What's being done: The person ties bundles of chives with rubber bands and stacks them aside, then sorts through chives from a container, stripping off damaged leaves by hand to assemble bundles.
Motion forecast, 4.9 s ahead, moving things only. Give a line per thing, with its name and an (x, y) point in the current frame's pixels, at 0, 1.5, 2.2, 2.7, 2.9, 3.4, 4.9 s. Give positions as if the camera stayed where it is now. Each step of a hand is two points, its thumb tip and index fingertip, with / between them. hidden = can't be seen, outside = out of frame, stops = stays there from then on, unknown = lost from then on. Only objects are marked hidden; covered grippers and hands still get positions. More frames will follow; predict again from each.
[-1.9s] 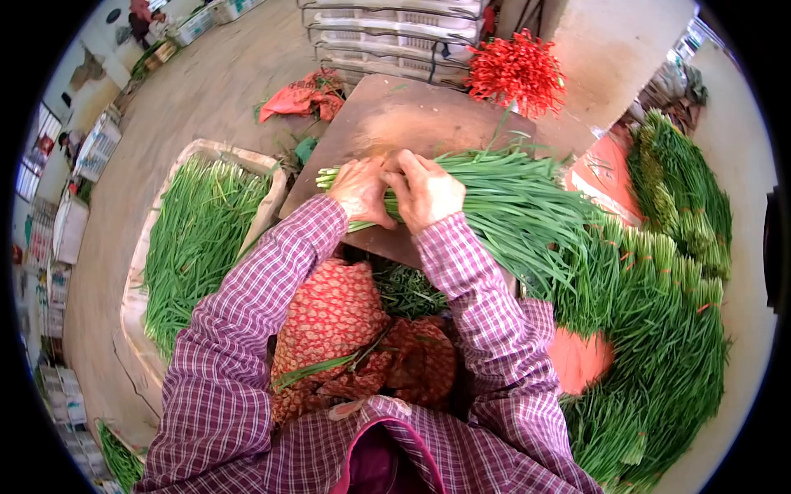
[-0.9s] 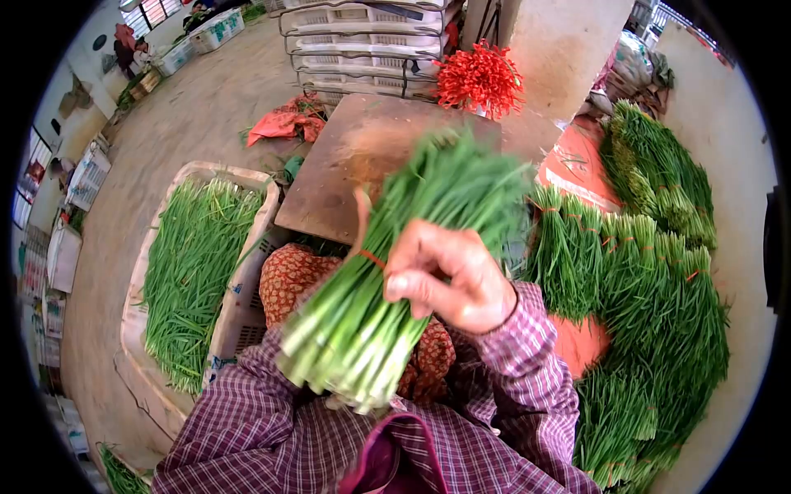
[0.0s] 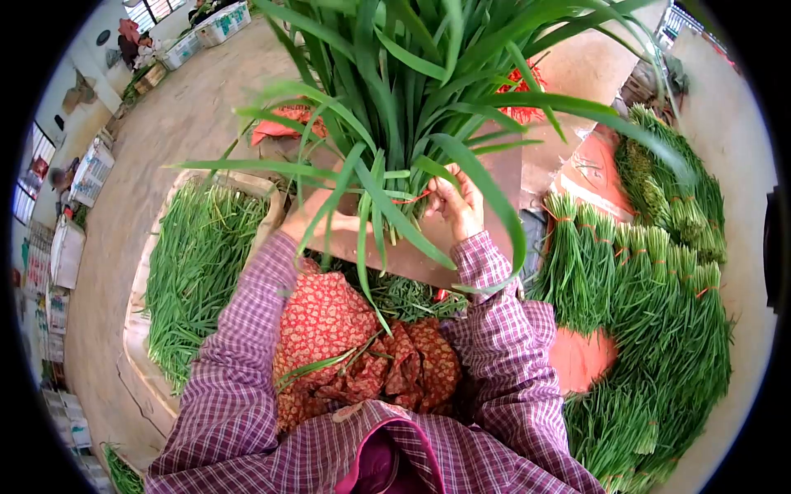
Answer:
tied bundle of chives: (402, 117) (494, 206) (492, 215) (488, 211) (489, 209) (480, 208) (479, 211)
red tie band: (412, 199) hidden (429, 207) (429, 205) (431, 204) (427, 207) (427, 212)
left hand: (371, 227)/(366, 168) (397, 255)/(414, 178) (399, 241)/(403, 185) (373, 200)/(375, 155) (359, 224)/(350, 208) (349, 224)/(340, 221) (281, 197)/(269, 209)
right hand: (440, 174)/(439, 175) (441, 188)/(446, 192) (437, 151)/(437, 157) (416, 152)/(418, 154) stops

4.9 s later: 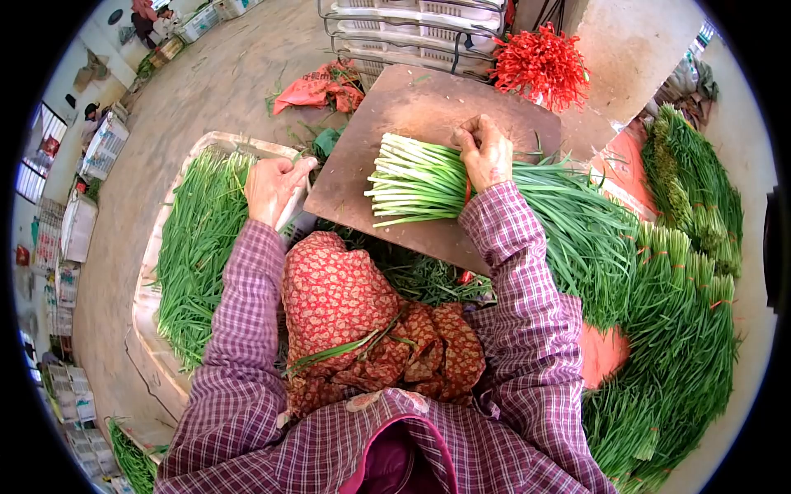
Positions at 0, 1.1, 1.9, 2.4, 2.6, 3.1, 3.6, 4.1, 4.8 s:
tied bundle of chives: (522, 195) (534, 204) (534, 201) (518, 205) (519, 205) (546, 216) (537, 219) (522, 188) (422, 165)
red tie band: (467, 191) (471, 193) (471, 199) (471, 203) (467, 199) (471, 204) (475, 211) (435, 206) (286, 233)
left hand: (308, 166)/(293, 179) (458, 232)/(465, 134) (453, 209)/(455, 173) (457, 211)/(468, 159) (454, 204)/(472, 159) (454, 220)/(481, 155) (459, 192)/(480, 170) (433, 186)/(493, 140) (303, 147)/(340, 90)
right hand: (459, 132)/(465, 131) (482, 136)/(483, 143) (463, 154)/(470, 157) (485, 221)/(479, 228) (455, 226)/(457, 227) (517, 198)/(491, 190) (467, 223)/(449, 237) (537, 262)/(545, 255) (521, 133)/(535, 130)

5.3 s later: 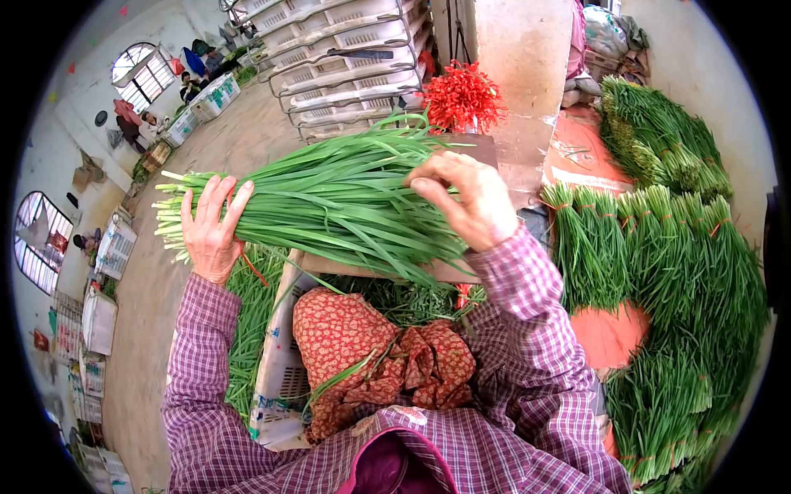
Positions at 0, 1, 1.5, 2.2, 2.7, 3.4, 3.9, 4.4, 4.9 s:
tied bundle of chives: (315, 204) (302, 219) (284, 232) (278, 247) (280, 251) (283, 245) (277, 209) (296, 211) (338, 257)
red tie band: (250, 264) (237, 264) (208, 224) (200, 231) (188, 238) (193, 236) (242, 251) (290, 200) (348, 245)
left hand: (245, 217)/(250, 183) (238, 227)/(239, 199) (215, 239)/(219, 214) (204, 248)/(215, 232) (203, 253)/(200, 238) (208, 250)/(203, 225) (258, 183)/(285, 170) (261, 235)/(237, 187) (325, 253)/(338, 218)
right hand: (417, 185)/(418, 182) (382, 192)/(390, 184) (400, 152)/(399, 139) (404, 110)/(392, 118) (404, 167)/(399, 156) (461, 135)/(454, 141) (303, 235)/(300, 145) (319, 252)/(343, 170) (317, 171)/(320, 117)

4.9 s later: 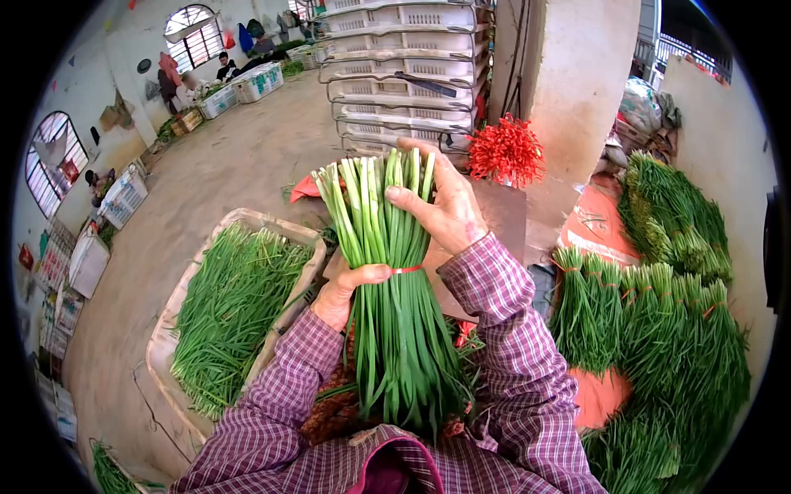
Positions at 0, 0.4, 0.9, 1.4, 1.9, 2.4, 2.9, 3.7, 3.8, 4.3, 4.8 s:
tied bundle of chives: (393, 278) (402, 296) (411, 307) (395, 302) (388, 306) (383, 309) (367, 313) (369, 315) (366, 318) (372, 320) (376, 316)
red tie band: (405, 269) (416, 287) (427, 302) (400, 294) (391, 300) (384, 302) (367, 307) (368, 311) (363, 314) (371, 318) (376, 311)
left hand: (384, 271)/(394, 241) (394, 288)/(407, 276) (406, 296)/(416, 285) (373, 287)/(415, 275) (362, 288)/(411, 279) (354, 290)/(408, 281) (327, 292)/(393, 275) (331, 300)/(401, 272) (328, 302)/(402, 264) (327, 303)/(398, 288) (334, 302)/(402, 287)
right hand: (396, 194)/(408, 144) (428, 183)/(428, 181) (427, 209)/(432, 198) (438, 226)/(449, 194) (433, 221)/(443, 208) (453, 171)/(464, 171) (414, 225)/(421, 214) (432, 185)/(440, 181) (462, 158)/(471, 157) (419, 193)/(414, 186) (466, 159)/(472, 158)

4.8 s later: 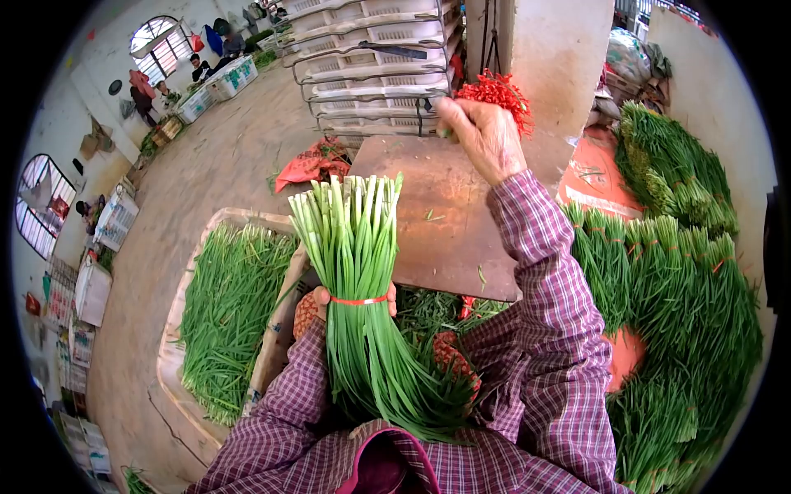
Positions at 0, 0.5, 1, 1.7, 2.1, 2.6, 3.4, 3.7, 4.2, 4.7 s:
tied bundle of chives: (361, 306) (373, 302) (382, 303) (403, 234) (624, 177) (582, 259) (550, 248) (566, 256) stops
red tie band: (360, 300) (377, 297) (389, 298) (382, 191) (640, 161) (581, 234) (569, 227) (566, 225) stops
left hand: (314, 297)/(386, 271) (341, 294)/(399, 272) (359, 293)/(406, 275) (356, 196)/(373, 183) (630, 202)/(603, 107) (454, 253)/(449, 206) (452, 255)/(431, 219) (449, 256)/(424, 222) (449, 255)/(432, 218) (449, 253)/(448, 218)
right hand: (437, 120)/(446, 119) (379, 208)/(378, 180) (398, 167)/(408, 174) (425, 226)/(474, 130) (610, 206)/(677, 152) (580, 256)/(599, 229) (543, 243)/(554, 217) (561, 227)/(576, 207) (535, 255)/(540, 257) (518, 257)/(516, 262)

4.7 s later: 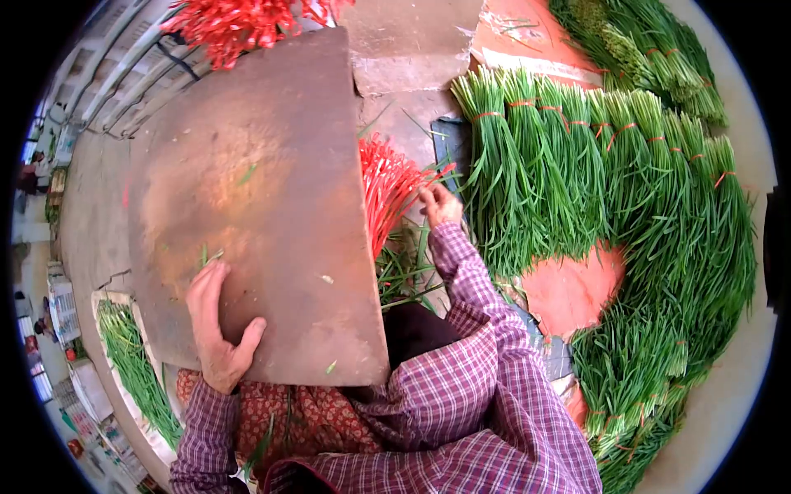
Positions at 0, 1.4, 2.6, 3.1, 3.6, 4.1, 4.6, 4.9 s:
red tie band: (435, 177) (183, 314) (159, 293) stops
handful of loose chives: hidden (124, 347) (124, 347) (124, 347) (123, 335) (120, 333) (108, 386) (111, 393)
left hand: (256, 320)/(222, 268) (197, 472)/(195, 482) (191, 475)/(192, 477) (115, 394)/(104, 392) (130, 344)/(118, 338) (125, 343)/(112, 335) (111, 395)/(105, 387) (116, 404)/(107, 395)
right hand: (421, 188)/(422, 193) (111, 287)/(108, 270) (183, 441)/(168, 430) (134, 401)/(126, 386) (142, 382)/(135, 377) (142, 381)/(136, 377) (119, 379)/(113, 361) (105, 377)/(98, 354)

